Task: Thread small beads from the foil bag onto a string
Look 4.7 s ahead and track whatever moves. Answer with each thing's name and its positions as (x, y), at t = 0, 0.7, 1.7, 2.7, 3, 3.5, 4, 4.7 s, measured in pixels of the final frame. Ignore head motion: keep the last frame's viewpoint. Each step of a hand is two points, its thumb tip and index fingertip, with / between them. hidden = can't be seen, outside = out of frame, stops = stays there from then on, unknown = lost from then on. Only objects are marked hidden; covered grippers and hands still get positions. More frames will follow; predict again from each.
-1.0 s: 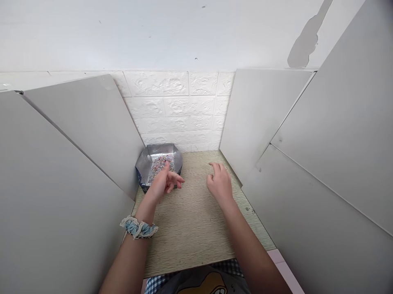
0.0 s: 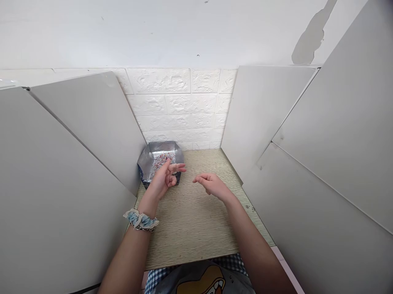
thin clear beading string: (190, 176) (200, 168) (195, 177) (195, 173) (198, 169) (193, 172) (185, 178) (184, 179)
left hand: (170, 158)/(184, 166) (165, 157)/(180, 165) (179, 165)/(193, 182) (175, 162)/(191, 169) (170, 160)/(186, 168) (174, 161)/(190, 176) (182, 166)/(194, 183) (180, 166)/(195, 187)
right hand: (196, 177)/(194, 182) (230, 164)/(229, 164) (201, 168)/(198, 175) (198, 174)/(199, 178) (211, 164)/(210, 169) (211, 164)/(194, 165) (198, 171)/(181, 176) (197, 171)/(184, 169)

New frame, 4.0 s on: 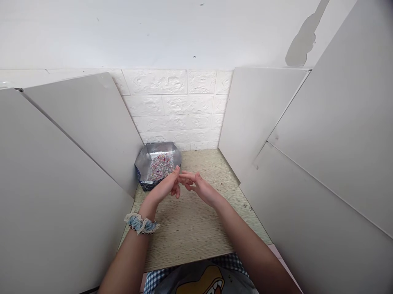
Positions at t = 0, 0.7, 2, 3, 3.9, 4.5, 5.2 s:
thin clear beading string: (183, 179) (183, 180) (184, 182) (194, 174) (187, 181) (193, 173) (193, 166)
left hand: (180, 167)/(192, 184) (178, 167)/(193, 187) (179, 168)/(196, 184) (175, 163)/(193, 172) (175, 164)/(192, 181) (175, 162)/(194, 172) (160, 158)/(180, 167)
right hand: (196, 172)/(180, 177) (195, 171)/(182, 170) (184, 185)/(183, 171) (205, 167)/(201, 176) (188, 188)/(191, 163) (204, 167)/(195, 166) (209, 178)/(208, 159)

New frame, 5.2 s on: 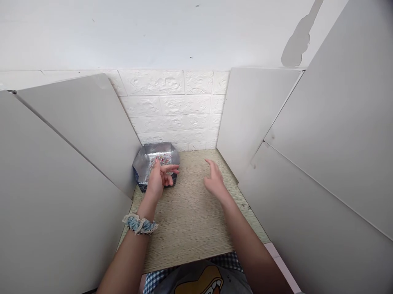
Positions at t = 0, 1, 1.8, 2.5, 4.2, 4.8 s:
thin clear beading string: (192, 167) (199, 165) (183, 180) (199, 169) (185, 183) (187, 183)
left hand: (158, 159)/(178, 167) (152, 158)/(178, 164) (173, 165)/(194, 176) (158, 159)/(184, 169) (175, 167)/(197, 182) (182, 171)/(192, 198)
right hand: (207, 178)/(206, 159) (222, 167)/(225, 156) (185, 180)/(180, 181) (221, 168)/(232, 158) (189, 183)/(188, 185) (190, 180)/(186, 187)

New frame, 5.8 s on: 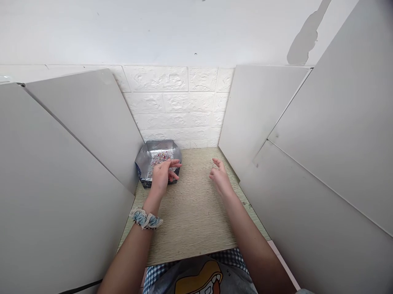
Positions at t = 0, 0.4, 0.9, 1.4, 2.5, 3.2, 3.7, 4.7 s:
thin clear beading string: (196, 164) (188, 174) (192, 175) (197, 172) (186, 179) (197, 163) (192, 176) (194, 163)
left hand: (171, 159)/(179, 161) (189, 170)/(197, 175) (187, 170)/(196, 173) (188, 171)/(197, 174) (188, 171)/(198, 175) (168, 158)/(176, 159) (189, 172)/(196, 178) (174, 162)/(175, 153)
right hand: (212, 171)/(212, 159) (192, 175)/(189, 177) (197, 180)/(196, 161) (203, 166)/(198, 171) (188, 183)/(184, 169) (221, 166)/(222, 156) (194, 178)/(191, 168) (212, 172)/(210, 157)

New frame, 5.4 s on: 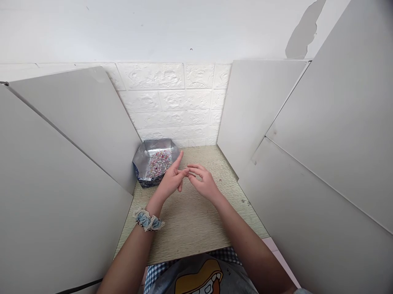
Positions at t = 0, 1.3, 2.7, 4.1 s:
thin clear beading string: (187, 172) (196, 169) (171, 161) (183, 159)
left hand: (191, 170)/(181, 153) (183, 180)/(196, 169) (165, 157)/(171, 159) (183, 156)/(187, 158)
right hand: (189, 175)/(183, 171) (201, 168)/(196, 164) (200, 185)/(195, 187) (176, 174)/(180, 178)

